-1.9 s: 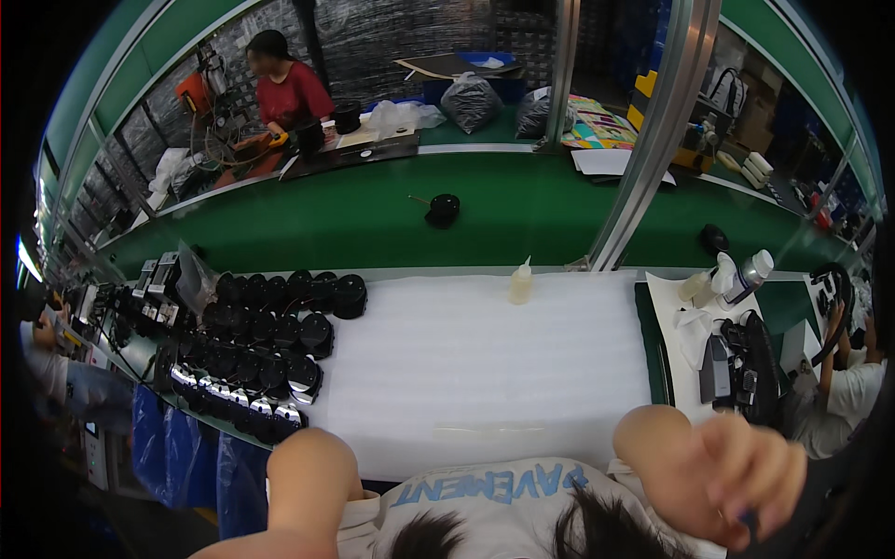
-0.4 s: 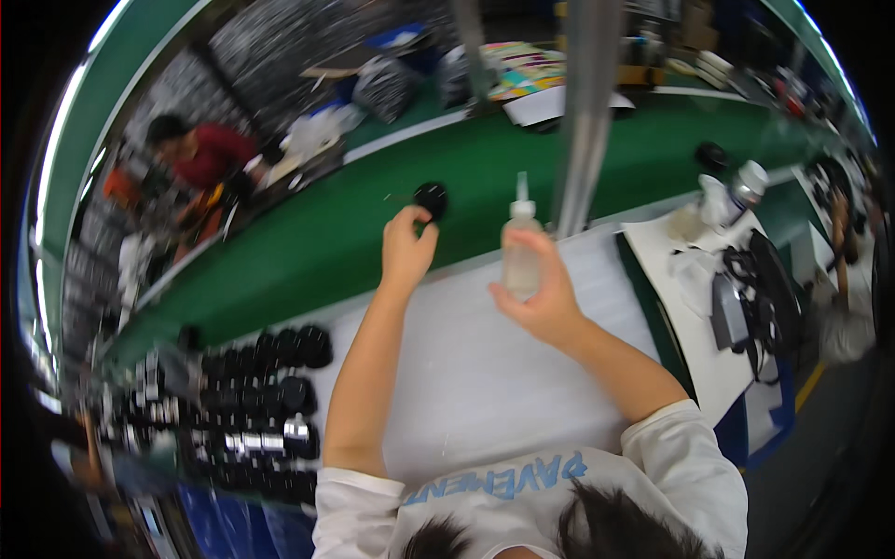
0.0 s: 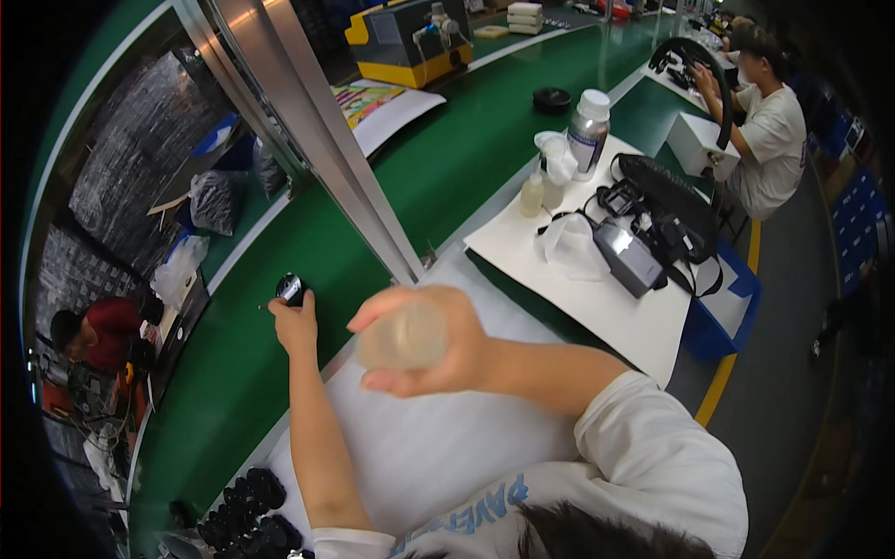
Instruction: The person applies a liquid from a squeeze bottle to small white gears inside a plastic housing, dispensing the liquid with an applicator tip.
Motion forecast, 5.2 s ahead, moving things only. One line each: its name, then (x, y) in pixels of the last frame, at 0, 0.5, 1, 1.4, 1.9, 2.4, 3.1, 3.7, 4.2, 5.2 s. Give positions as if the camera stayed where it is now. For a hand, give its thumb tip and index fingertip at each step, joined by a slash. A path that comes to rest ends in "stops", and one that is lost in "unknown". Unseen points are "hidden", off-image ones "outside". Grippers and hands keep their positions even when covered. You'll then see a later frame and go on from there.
translucent squeeze bottle: (403, 337) (456, 262) (410, 326) (259, 541) (264, 511) (299, 510) (304, 520) (316, 521) (312, 523) (317, 528)
black gear housing with wire: (291, 291) (279, 297) (259, 443) (290, 454) (354, 441) (366, 443) (363, 445) (364, 446) (365, 445) (373, 447)
left hand: (312, 295)/(285, 302) (310, 285)/(284, 296) (283, 469)/(233, 425) (343, 453)/(288, 447) (348, 466)/(337, 482) (355, 454)/(344, 485) (352, 454)/(343, 489) (352, 455)/(343, 487) (353, 455)/(344, 485) (357, 458)/(349, 492)
right hand: (369, 391)/(359, 325) (492, 229)/(420, 269) (508, 291)/(435, 264) (435, 551)/(382, 412) (429, 547)/(405, 486) (415, 545)/(394, 496) (428, 554)/(398, 505) (433, 556)/(399, 517) outside/(393, 519) outside/(410, 525)

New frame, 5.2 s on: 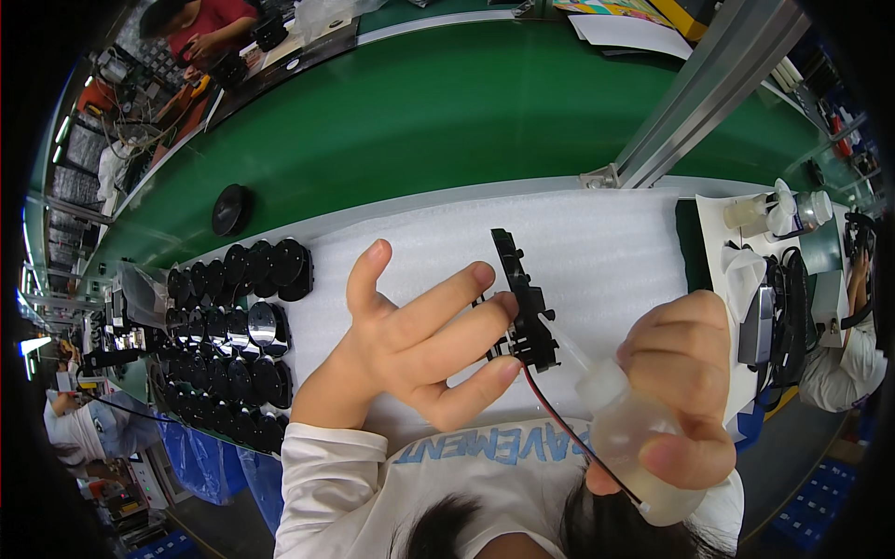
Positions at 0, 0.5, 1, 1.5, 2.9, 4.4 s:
translucent squeeze bottle: (642, 446) (641, 444) (639, 445) (640, 444) (621, 460) (623, 436)
black gear housing with wire: (519, 307) (518, 303) (520, 304) (522, 304) (499, 287) (507, 284)
left hand: (489, 308)/(513, 359) (490, 307)/(512, 354) (491, 310)/(515, 353) (494, 308)/(520, 357) (498, 314)/(486, 288) (489, 309)/(509, 332)
right hand: (579, 500)/(648, 456) (574, 501)/(645, 451) (576, 499)/(643, 452) (577, 501)/(647, 451) (562, 462)/(620, 464) (557, 482)/(648, 451)

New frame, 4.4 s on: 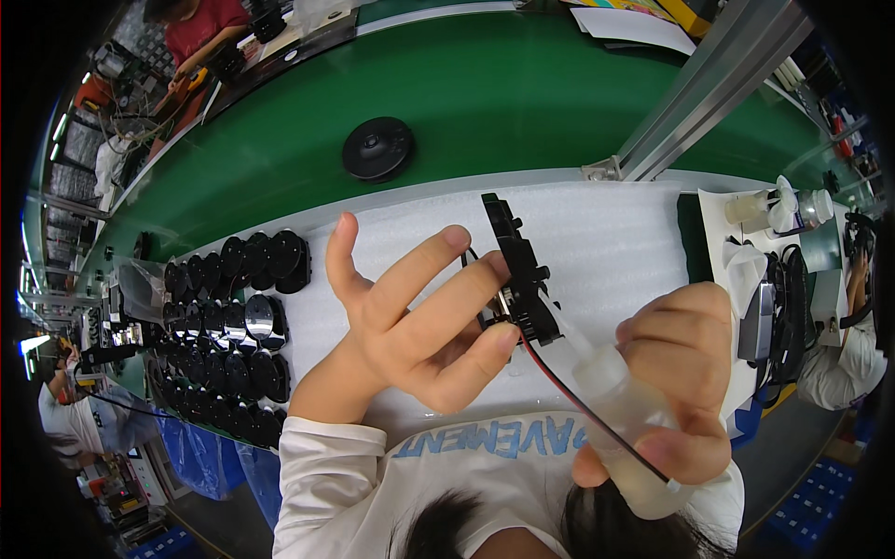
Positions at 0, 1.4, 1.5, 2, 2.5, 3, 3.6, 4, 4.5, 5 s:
translucent squeeze bottle: (633, 436) (634, 443) (634, 445) (633, 444) (630, 452) (619, 451) (613, 444) (611, 444) (613, 455) (605, 450)
black gear housing with wire: (515, 277) (516, 278) (514, 280) (514, 281) (502, 271) (491, 272) (491, 271) (493, 277) (480, 284) (474, 290)
left hand: (494, 302)/(517, 327) (488, 288)/(521, 332) (488, 291)/(520, 333) (490, 294)/(521, 336) (487, 297)/(504, 311) (499, 301)/(482, 286) (510, 328)/(470, 255) (498, 337)/(470, 239) (495, 359)/(441, 226) (489, 363)/(446, 228)
right hand: (564, 482)/(660, 452) (568, 494)/(653, 459) (568, 495)/(648, 464) (565, 492)/(646, 470) (567, 497)/(636, 471) (561, 502)/(627, 473) (557, 489)/(618, 464) (554, 486)/(613, 470) (561, 491)/(614, 489) (559, 489)/(606, 487)

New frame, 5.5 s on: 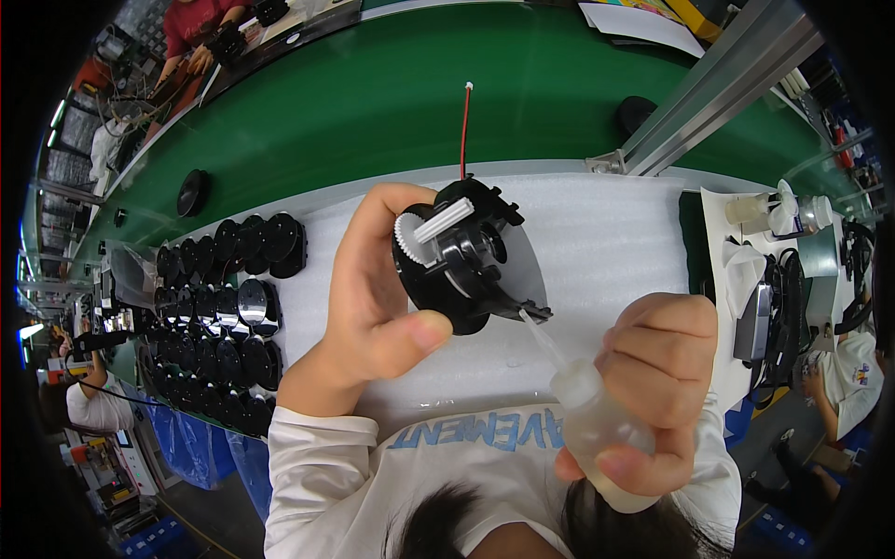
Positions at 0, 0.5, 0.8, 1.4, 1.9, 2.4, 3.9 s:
translucent squeeze bottle: (606, 437) (603, 437) (604, 440) (549, 171) (574, 165) (595, 170) (660, 398)
black gear housing with wire: (466, 257) (464, 245) (455, 242) (380, 137) (412, 122) stops
black gear housing with wire: (287, 245) (287, 245) (287, 245) (287, 245) (274, 246) (257, 261) (515, 266)
left hand: (464, 325)/(444, 195) (425, 293)/(441, 188) (402, 277)/(441, 196) (398, 128)/(357, 118) (311, 232)/(272, 218) (315, 230)/(276, 219) (498, 299)/(518, 350)
right hand: (559, 469)/(605, 463) (553, 461)/(601, 457) (556, 468)/(608, 445) (560, 151)/(528, 160) (590, 148)/(547, 153) (624, 148)/(568, 156) (586, 430)/(661, 380)

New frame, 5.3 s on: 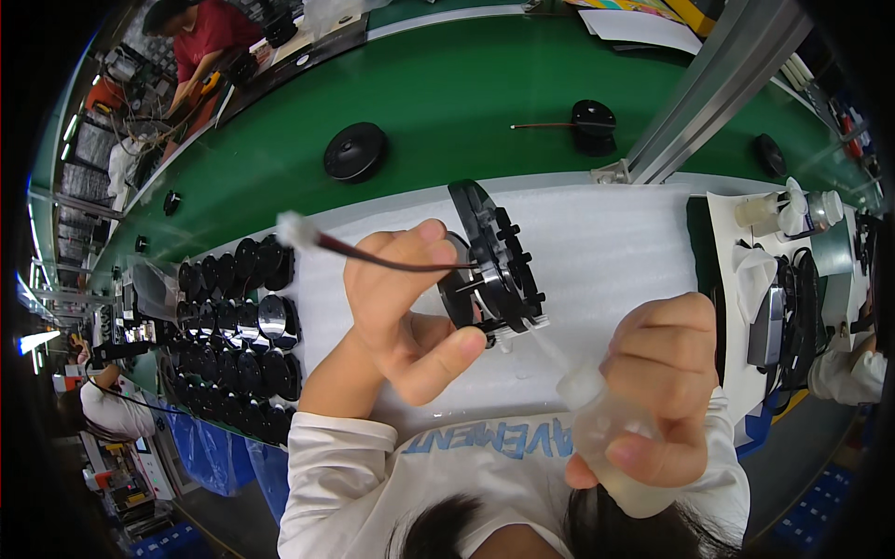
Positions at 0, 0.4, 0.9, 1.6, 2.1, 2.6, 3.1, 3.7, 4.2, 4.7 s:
translucent squeeze bottle: (621, 444) (614, 445) (609, 440) (606, 440) (674, 274) (568, 178) (666, 409) (627, 424) (610, 435) (643, 416)
black gear housing with wire: (491, 266) (486, 259) (481, 274) (453, 264) (436, 245) (353, 152) (428, 249) (448, 269) (433, 269) (445, 257)
left hand: (474, 314)/(463, 287) (504, 307)/(443, 233) (499, 331)/(428, 235) (466, 347)/(396, 221) (417, 303)/(391, 208) (346, 144)/(327, 142) (409, 269)/(391, 213) (454, 328)/(397, 233) (443, 319)/(389, 231) (438, 308)/(390, 224)
right hand: (567, 451)/(620, 444) (566, 458)/(621, 460) (559, 477)/(608, 453) (556, 478)/(607, 449) (719, 337)/(668, 255) (607, 183)/(534, 162) (620, 495)/(698, 384) (552, 481)/(631, 423) (543, 486)/(615, 429) (567, 479)/(637, 402)

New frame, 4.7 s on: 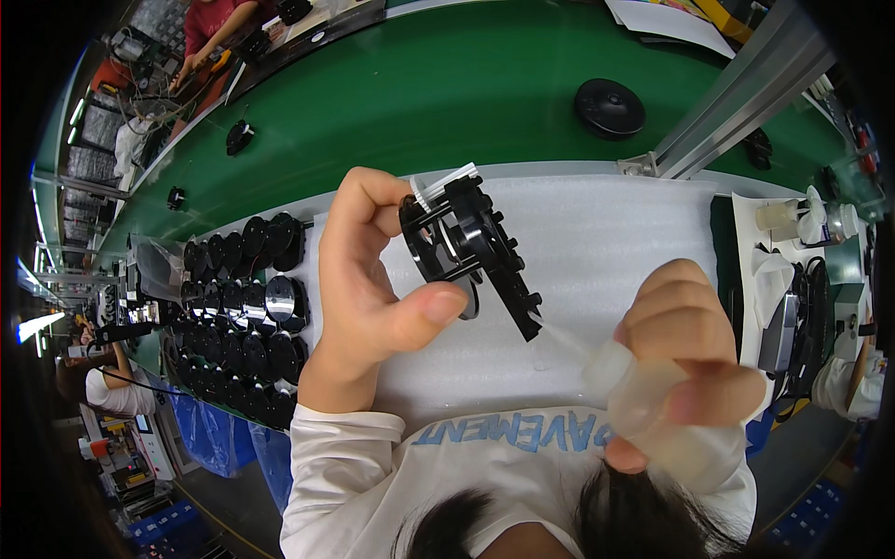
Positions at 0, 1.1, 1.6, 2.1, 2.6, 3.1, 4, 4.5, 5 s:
translucent squeeze bottle: (668, 419) (568, 156) (574, 156) (620, 180) (716, 376) (702, 408) (656, 415) (646, 423) (638, 421)
black gear housing with wire: (466, 246) (485, 106) stops
black gear housing with wire: (287, 242) (287, 242) (286, 245) (311, 196) (511, 241) (534, 266) (504, 253) (495, 251) (494, 256)
left hand: (462, 303)/(407, 210) (352, 175)/(318, 165) (303, 229)/(273, 234) (324, 205)/(294, 169) (499, 301)/(486, 245) (522, 330)/(540, 343) (494, 308)/(502, 327) (481, 305)/(439, 225) (510, 302)/(451, 226)
right hand: (588, 480)/(666, 405) (582, 144)/(546, 146) (588, 146)/(551, 141) (654, 179)/(589, 153) (652, 456)/(743, 327) (614, 470)/(703, 377) (583, 466)/(659, 404) (575, 469)/(653, 420) (573, 463)/(644, 419)

